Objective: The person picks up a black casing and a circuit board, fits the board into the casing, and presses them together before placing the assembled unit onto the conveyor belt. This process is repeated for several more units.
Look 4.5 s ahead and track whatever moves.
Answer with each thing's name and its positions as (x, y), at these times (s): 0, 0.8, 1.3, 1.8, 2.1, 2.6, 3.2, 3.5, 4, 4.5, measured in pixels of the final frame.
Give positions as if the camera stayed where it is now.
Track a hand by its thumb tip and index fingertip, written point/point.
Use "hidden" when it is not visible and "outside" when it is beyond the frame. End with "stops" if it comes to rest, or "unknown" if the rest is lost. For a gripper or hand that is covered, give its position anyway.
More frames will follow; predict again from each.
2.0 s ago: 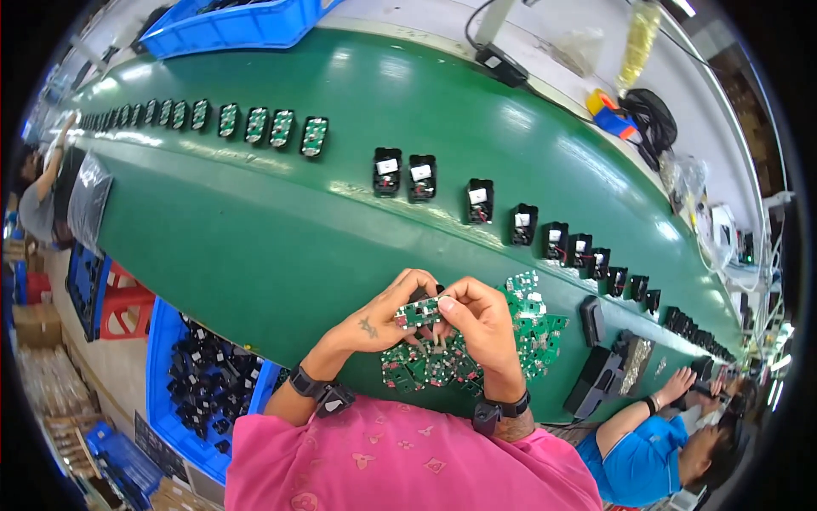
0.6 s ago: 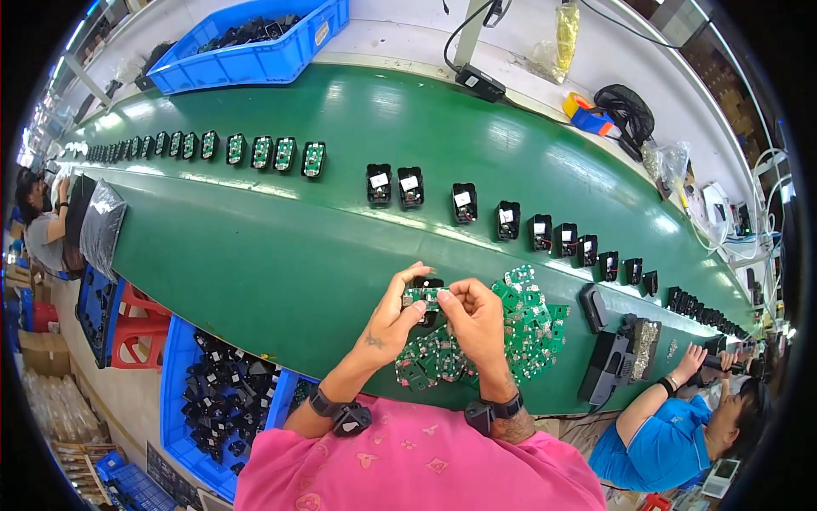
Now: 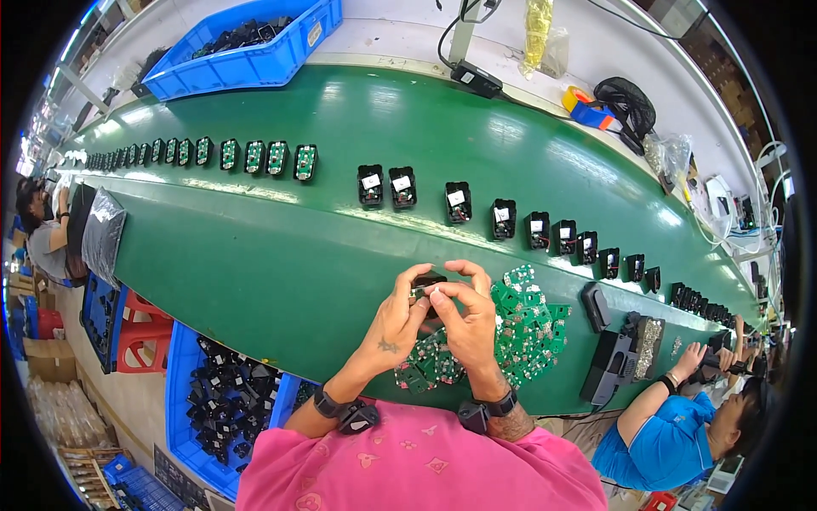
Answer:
black plastic casing: (429, 294) (441, 286) (448, 290) (445, 284) (448, 291) (456, 287) (458, 281) (461, 289) (457, 292) (349, 192)
green circuit board: (426, 293) (441, 301) (446, 306) (447, 291) (450, 300) (465, 305) (462, 303) (462, 295) (458, 292) (347, 193)
left hand: (425, 299)/(425, 268) (426, 308)/(437, 259) (433, 313)/(448, 269) (441, 301)/(445, 265) (442, 316)/(436, 268) (444, 308)/(442, 262) (439, 300)/(452, 256) (447, 300)/(454, 263) (449, 286)/(450, 267) (338, 189)/(341, 171)
right hand: (432, 298)/(430, 290) (445, 312)/(449, 310) (452, 317)/(454, 315) (458, 297)/(463, 295) (460, 296)/(462, 293) (468, 289)/(467, 307) (466, 304)/(473, 312) (467, 296)/(475, 308) (461, 289)/(461, 260) (474, 287)/(478, 266)

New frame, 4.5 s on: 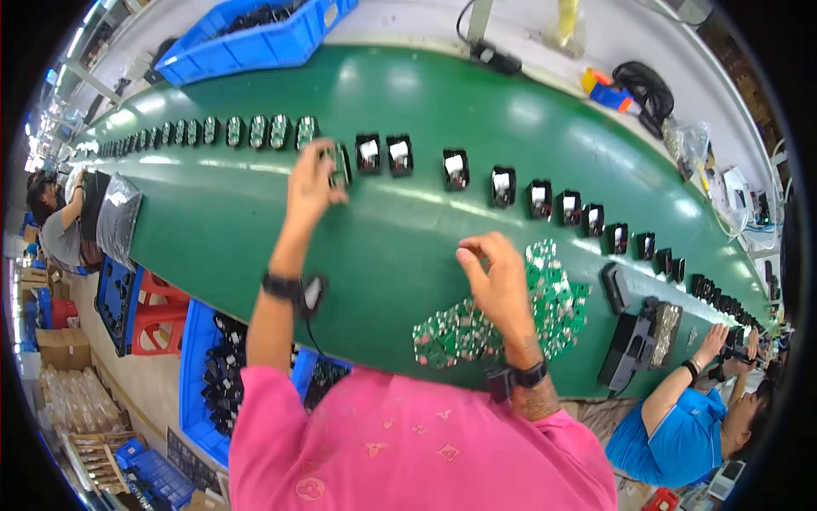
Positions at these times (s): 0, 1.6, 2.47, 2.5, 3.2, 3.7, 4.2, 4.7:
black plastic casing: (338, 166) (345, 138) stops
green circuit board: (336, 166) (345, 138) stops
black plastic casing: (369, 153) (429, 257) (460, 264) (463, 263) (485, 260) (504, 260) (513, 270) (504, 262)
green circuit board: hidden (451, 281) (460, 274) (460, 274) (479, 268) (485, 276) (492, 286) (493, 275)
left hand: (329, 164)/(333, 147) (430, 274)/(443, 266) (458, 282)/(457, 241) (460, 281)/(458, 240) (476, 276)/(472, 233) (479, 281)/(488, 236) (481, 293)/(509, 252) (477, 285)/(500, 248)
right hand: (458, 259)/(463, 238) (465, 280)/(467, 263) (471, 279)/(476, 257) (469, 279)/(474, 259) (485, 278)/(487, 273) (497, 289)/(501, 288) (502, 299)/(504, 297) (495, 287)/(499, 288)

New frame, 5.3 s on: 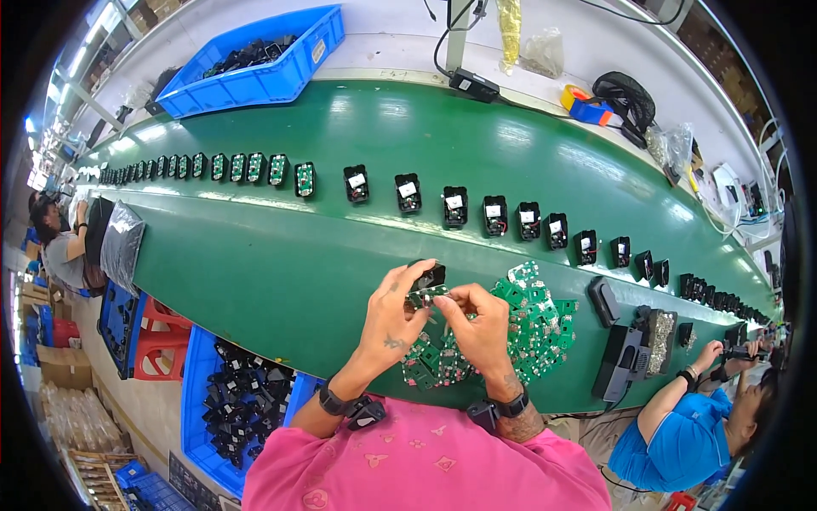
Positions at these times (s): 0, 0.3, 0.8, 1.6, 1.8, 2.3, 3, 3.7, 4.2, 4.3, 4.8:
black plastic casing: (428, 281) (432, 282) (439, 281) (437, 287) (439, 287) (441, 293) (418, 290) (347, 171) (343, 177) stops
green circuit board: (428, 296) (445, 290) (436, 299) (437, 289) (439, 288) (441, 293) (418, 290) (347, 171) (343, 177) stops
black plastic casing: (356, 184) (356, 184) (356, 184) (356, 184) (356, 184) (356, 184) (356, 184) (356, 184) (377, 187) (393, 218) (459, 258)
green circuit board: hidden hidden hidden hidden hidden hidden hidden hidden (459, 324) (496, 312) (498, 300)
left hand: (429, 308)/(433, 263) (434, 308)/(436, 263) (421, 295)/(433, 255) (432, 284)/(434, 262) (434, 284)/(436, 263) (435, 290)/(434, 271) (412, 289)/(411, 268) (339, 168)/(333, 144) (388, 206)/(370, 166) (407, 231)/(392, 196) (461, 278)/(469, 276)
right hand: (440, 301)/(444, 299) (453, 289)/(450, 301) (442, 301)/(446, 310) (444, 291)/(449, 263) (448, 290)/(447, 259) (448, 293)/(446, 263) (424, 286)/(423, 259) (460, 346)/(469, 329) (471, 316)/(478, 309) (505, 299)/(506, 290) (504, 308)/(507, 289)

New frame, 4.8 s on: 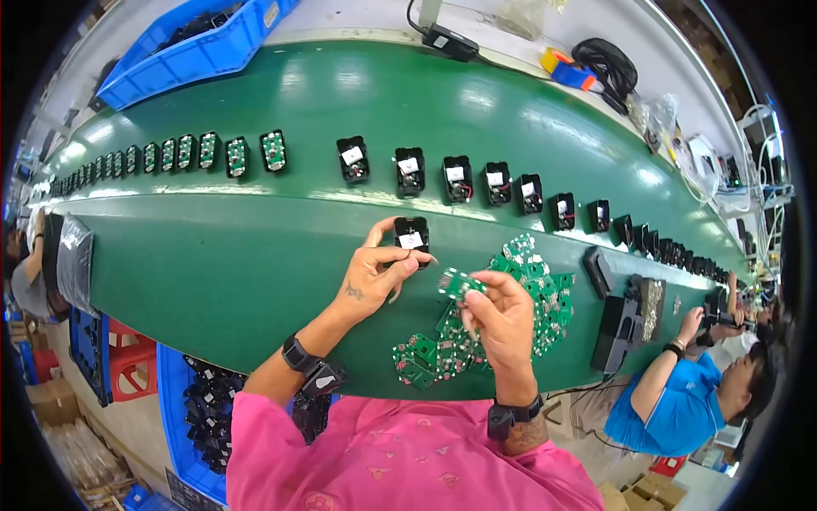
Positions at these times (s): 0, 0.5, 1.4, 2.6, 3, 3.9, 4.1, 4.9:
black plastic casing: (411, 240) (425, 261) (425, 274) (430, 294) (441, 287) (429, 278) (437, 280) (435, 283)
green circuit board: (462, 286) (428, 278) (475, 288) (444, 290) (437, 292) (429, 291) (434, 295) (440, 294)
left hand: (416, 262)/(426, 259) (424, 293)/(427, 251) (424, 298)/(422, 244) (430, 295)/(437, 290) (434, 303)/(436, 259) (422, 298)/(431, 264) (424, 301)/(439, 270) (423, 305)/(441, 277)
right hand: (469, 294)/(471, 272) (436, 283)/(445, 262) (484, 280)/(481, 278) (462, 285)/(462, 280) (447, 293)/(455, 282) (437, 307)/(440, 305) stops

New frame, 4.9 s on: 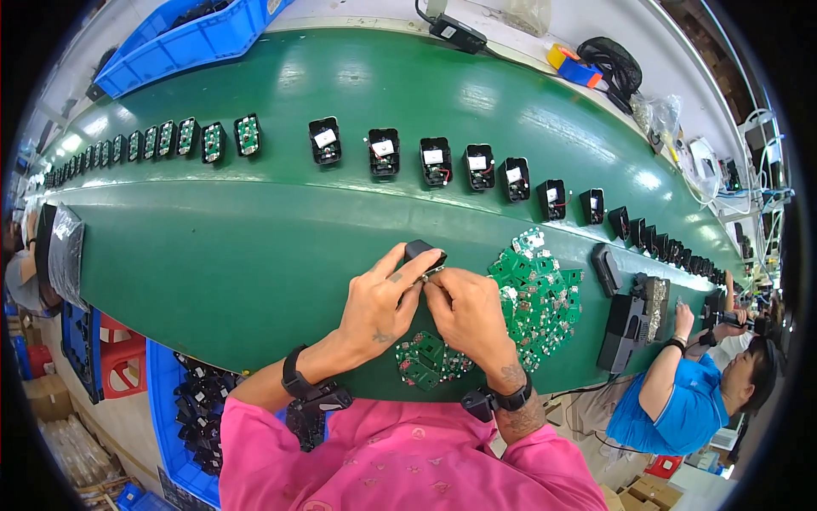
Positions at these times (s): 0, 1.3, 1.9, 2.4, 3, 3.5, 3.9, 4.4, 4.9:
black plastic casing: (424, 257) (438, 250) (444, 254) (441, 265) (295, 137) (311, 165) stops
green circuit board: (431, 272) (438, 270) (442, 257) (441, 265) (295, 137) (310, 165) stops
black plastic casing: (325, 141) (325, 141) (325, 141) (325, 141) (325, 141) (326, 141) (408, 259) (470, 354) (471, 355)
green circuit board: hidden hidden hidden hidden hidden hidden (484, 353) (516, 356) (480, 361)
left hand: (414, 287)/(434, 253) (417, 266)/(433, 220) (427, 252)/(430, 225) (426, 252)/(427, 229) (275, 127)/(274, 114) (329, 164)/(321, 109) (369, 264)/(380, 209) (469, 358)/(484, 345) (472, 368)/(483, 353)
right hand: (432, 288)/(435, 286) (444, 264)/(453, 278) (447, 249)/(456, 243) (440, 253)/(438, 224) (503, 345)/(514, 340) (468, 383)/(488, 371) (484, 363)/(497, 355) (530, 359)/(527, 345) (498, 364)/(495, 347)

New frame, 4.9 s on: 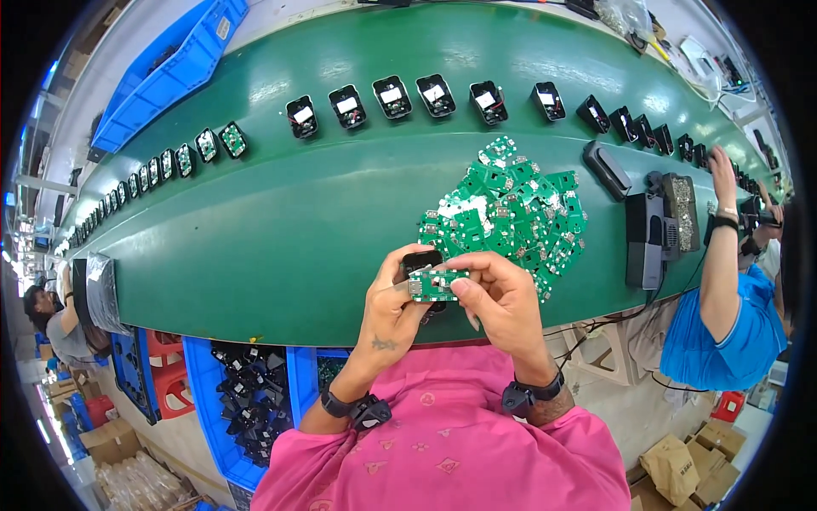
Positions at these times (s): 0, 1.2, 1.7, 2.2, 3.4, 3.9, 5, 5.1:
black plastic casing: (424, 278) (431, 272) (421, 265) (421, 266) (437, 270) (434, 267) (452, 279) (459, 284)
green circuit board: (438, 285) (434, 283) (431, 284) (433, 289) (436, 298) (432, 276) (470, 286) (475, 298)
left hand: (435, 296)/(443, 277) (432, 295)/(418, 239) (416, 299)/(402, 244) (417, 303)/(426, 256) (420, 292)/(429, 246) (426, 275)/(419, 234) (441, 291)/(422, 245) (444, 305)/(434, 254)
right hand: (455, 285)/(450, 265) (441, 297)/(447, 288) (446, 298)/(452, 295) (444, 299)/(450, 298) (443, 298)/(452, 306) (443, 279)/(457, 293) (481, 285)/(484, 289) (488, 293)/(487, 301)

